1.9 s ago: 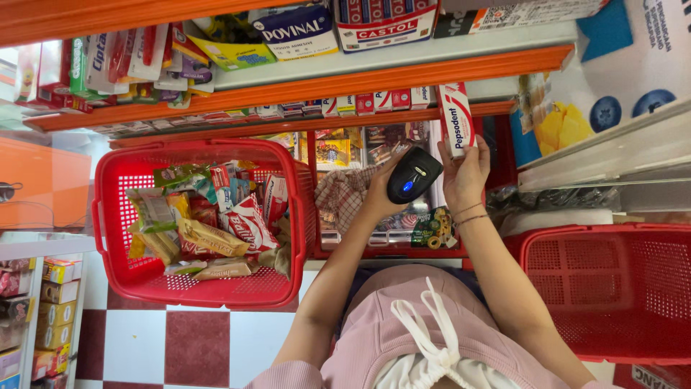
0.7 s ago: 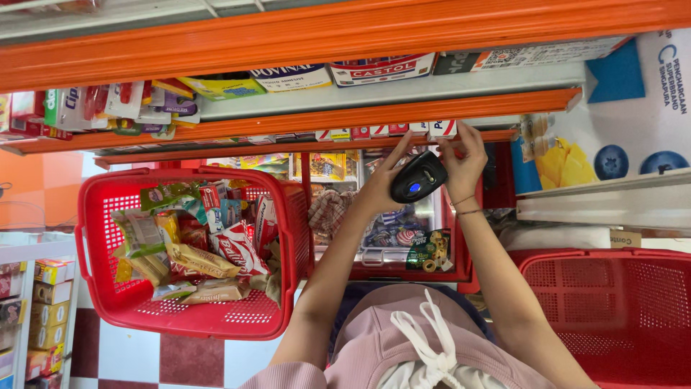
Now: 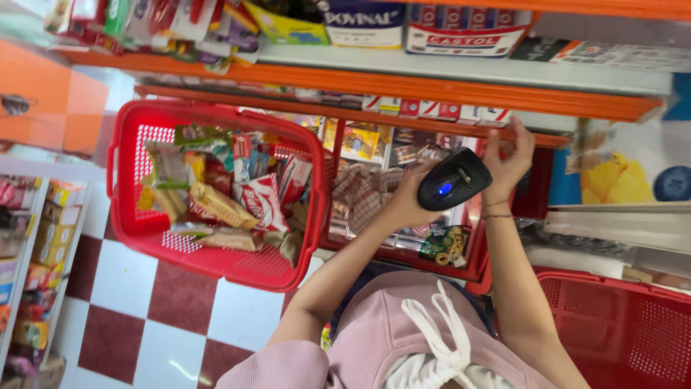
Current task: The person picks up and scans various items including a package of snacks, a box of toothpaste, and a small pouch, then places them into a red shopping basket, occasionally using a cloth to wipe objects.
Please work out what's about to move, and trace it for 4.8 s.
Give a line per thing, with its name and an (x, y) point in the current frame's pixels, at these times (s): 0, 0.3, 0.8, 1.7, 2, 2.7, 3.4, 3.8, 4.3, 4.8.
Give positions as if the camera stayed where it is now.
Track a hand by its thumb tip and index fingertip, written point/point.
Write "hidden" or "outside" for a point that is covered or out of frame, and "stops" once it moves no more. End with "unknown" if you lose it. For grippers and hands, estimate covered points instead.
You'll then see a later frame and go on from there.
black barcode scanner: (452, 180) (284, 263) (154, 218) (176, 186) (199, 194) (230, 244) stops
red and white Pepsodent toothpaste box: (294, 180) (294, 180) (294, 174) (285, 170) (355, 186) (433, 270) (381, 262) (359, 254) (351, 213) (344, 212)
olive green cloth: (289, 242) (289, 242) (289, 242) (289, 242) (289, 242) (289, 242) (270, 223) (258, 274) (308, 287) (288, 290)
left hand: (448, 208)/(454, 167) (361, 261)/(337, 219) (258, 204)/(237, 185) (265, 194)/(244, 163) (269, 198)/(251, 161) (301, 220)/(273, 209) (258, 210)/(251, 195) (294, 272)/(293, 260) (354, 289)/(329, 255) (349, 283)/(345, 277)
right hand: (488, 133)/(507, 120) (449, 161)/(453, 149) (305, 184)/(299, 166) (288, 189)/(288, 151) (406, 176)/(394, 130) (452, 226)/(436, 220) (385, 215)/(357, 208) (367, 193)/(351, 198) (370, 189)/(362, 185) (359, 177)/(337, 168)

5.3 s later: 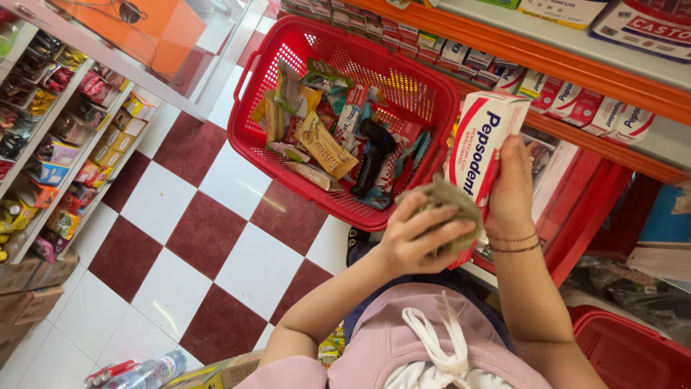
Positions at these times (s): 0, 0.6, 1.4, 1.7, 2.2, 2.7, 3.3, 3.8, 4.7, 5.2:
red and white Pepsodent toothpaste box: (478, 168) (544, 160) (554, 206) (584, 186) (497, 246) (511, 252) (593, 188) (493, 215) (495, 185) (440, 204)
olive green cloth: (448, 214) (468, 252) (508, 237) (432, 245) (477, 208) (489, 197) (487, 273) (480, 169) (343, 152) (341, 134)
left hand: (459, 227)/(469, 209) (465, 279)/(477, 269) (498, 269)/(516, 247) (445, 253)/(442, 235) (479, 231)/(488, 198) (512, 229)/(495, 176) (477, 293)/(486, 275) (492, 224)/(480, 156) (356, 165)/(350, 140) (363, 148)/(363, 113)
right hand: (511, 143)/(485, 119) (604, 141)/(548, 128) (593, 192)/(562, 162) (645, 178)/(617, 133) (488, 228)/(496, 187) (530, 223)/(505, 197) (651, 195)/(589, 159) (514, 195)/(502, 158) (549, 159)/(501, 149) (479, 171)/(445, 160)

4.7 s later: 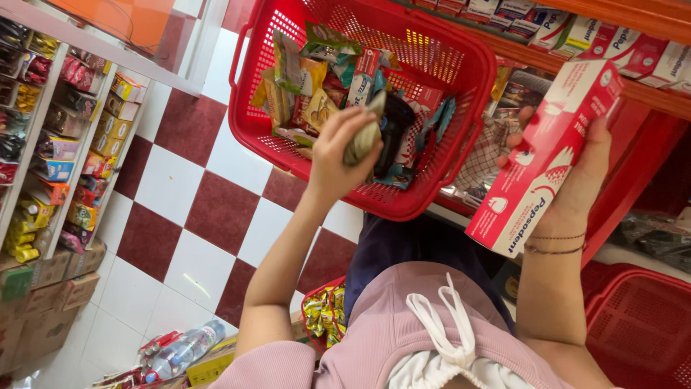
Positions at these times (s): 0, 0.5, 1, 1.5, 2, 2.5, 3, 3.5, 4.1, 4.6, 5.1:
red and white Pepsodent toothpaste box: (545, 157) (478, 181) (595, 216) (609, 253) (567, 232) (574, 259) (557, 225) (671, 154) (584, 180) (511, 224) (487, 170)
olive green cloth: (365, 135) (353, 109) (361, 113) stops
red and white checkered cloth: (483, 151) (483, 151) (483, 151) (551, 162) (650, 232) outside (595, 136) (662, 270) (623, 207) (428, 71) (325, 112)
left hand: (379, 147)/(372, 121) (379, 121)/(376, 82) (483, 218)/(487, 195) (523, 192)/(526, 153) (587, 268)/(612, 234) (611, 227)/(632, 186) (593, 176)/(595, 149) (591, 293)/(602, 245) (565, 252)/(575, 194) (429, 96)/(407, 68) (384, 132)/(367, 121)
right hand: (615, 122)/(552, 113) (525, 141)/(481, 131) (636, 214)/(600, 189) (670, 235)/(671, 204) (609, 218)/(615, 185) (606, 228)/(601, 189) (584, 211)/(562, 184) (659, 191)/(624, 156) (581, 221)/(584, 189) (527, 228)/(508, 215) (506, 171)/(484, 164)

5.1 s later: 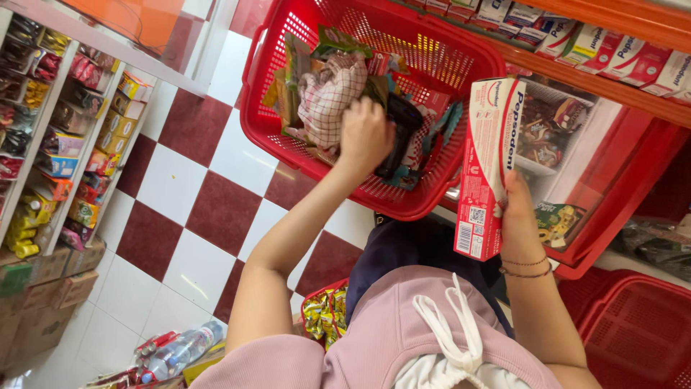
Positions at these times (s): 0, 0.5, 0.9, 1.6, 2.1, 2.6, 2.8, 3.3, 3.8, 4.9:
black barcode scanner: (401, 128) (407, 114) (406, 114) (403, 212) (547, 233) (667, 206) (683, 170) outside outside (690, 143)
red and white Pepsodent toothpaste box: (489, 168) (468, 153) (474, 134) (512, 129) (620, 190) outside outside outside outside outside
left hand: (389, 127)/(372, 116) (416, 146)/(400, 130) (407, 136)/(401, 127) (361, 245)/(397, 205) (493, 268)/(513, 247) (601, 227)/(623, 200) (609, 189)/(642, 151) (627, 168)/(655, 138) (626, 162)/(658, 129) (614, 163)/(644, 133)
right hand: (509, 169)/(487, 161) (479, 168)/(473, 136) (499, 148)/(472, 133) (521, 148)/(529, 107) (585, 230)/(621, 192) outside outside outside (687, 136)/outside (681, 116)/outside

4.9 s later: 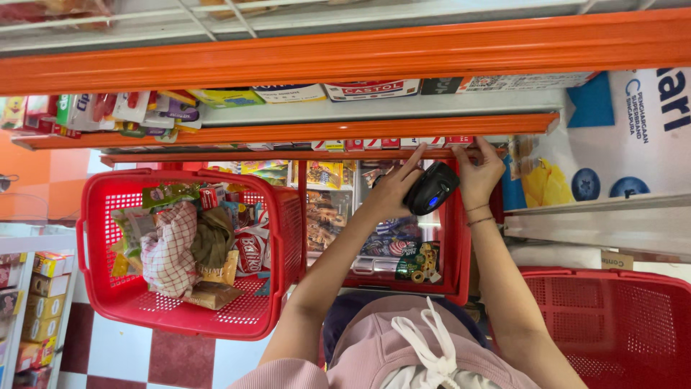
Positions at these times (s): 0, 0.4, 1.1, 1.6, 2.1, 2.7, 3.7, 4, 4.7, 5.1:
black barcode scanner: (431, 189) (405, 254) (196, 246) (197, 214) (205, 222) (187, 208) (194, 218) stops
red and white Baliko snack bag: (253, 246) (253, 246) (253, 246) (253, 246) (299, 226) (239, 231) (51, 242) outside outside outside
left hand: (418, 205)/(421, 179) (401, 283)/(390, 240) (202, 273)/(202, 262) (198, 239)/(193, 218) (201, 246)/(199, 231) (198, 230)/(163, 202) (52, 256)/(56, 228) outside outside outside
right hand: (455, 149)/(473, 134) (447, 174)/(465, 160) (287, 200)/(288, 187) (256, 217)/(257, 197) (314, 208)/(318, 199) (253, 206)/(255, 204) (158, 249)/(149, 204) (85, 192)/(76, 135) outside outside

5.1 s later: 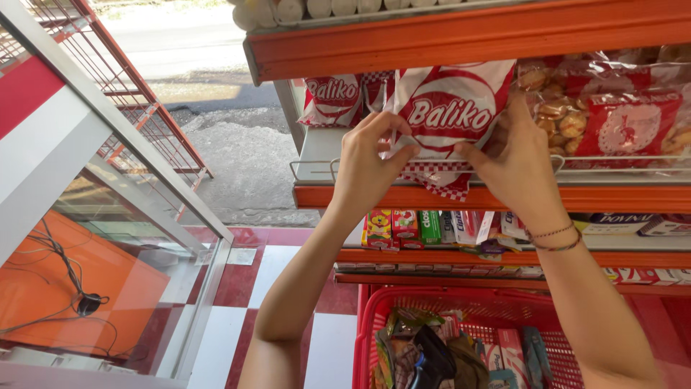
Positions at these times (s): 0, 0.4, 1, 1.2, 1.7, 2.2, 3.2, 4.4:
black barcode scanner: (431, 357) (431, 357) (431, 357) (431, 357) (431, 357) (431, 357) (431, 357) (417, 341)
red and white Baliko snack bag: (450, 115) (442, 118) (435, 118) (435, 118) (439, 117) (435, 119) hidden hidden
left hand: (415, 146)/(406, 130) (420, 154)/(403, 141) (415, 153)/(395, 141) (413, 153)/(395, 137) (412, 146)/(400, 134) (407, 149)/(396, 140) unknown
right hand: (460, 142)/(487, 105) (450, 153)/(491, 130) (445, 153)/(476, 111) (450, 155)/(482, 123) (460, 146)/(484, 117) (457, 148)/(480, 119) (506, 207)/(510, 209) (439, 326)/(449, 303)

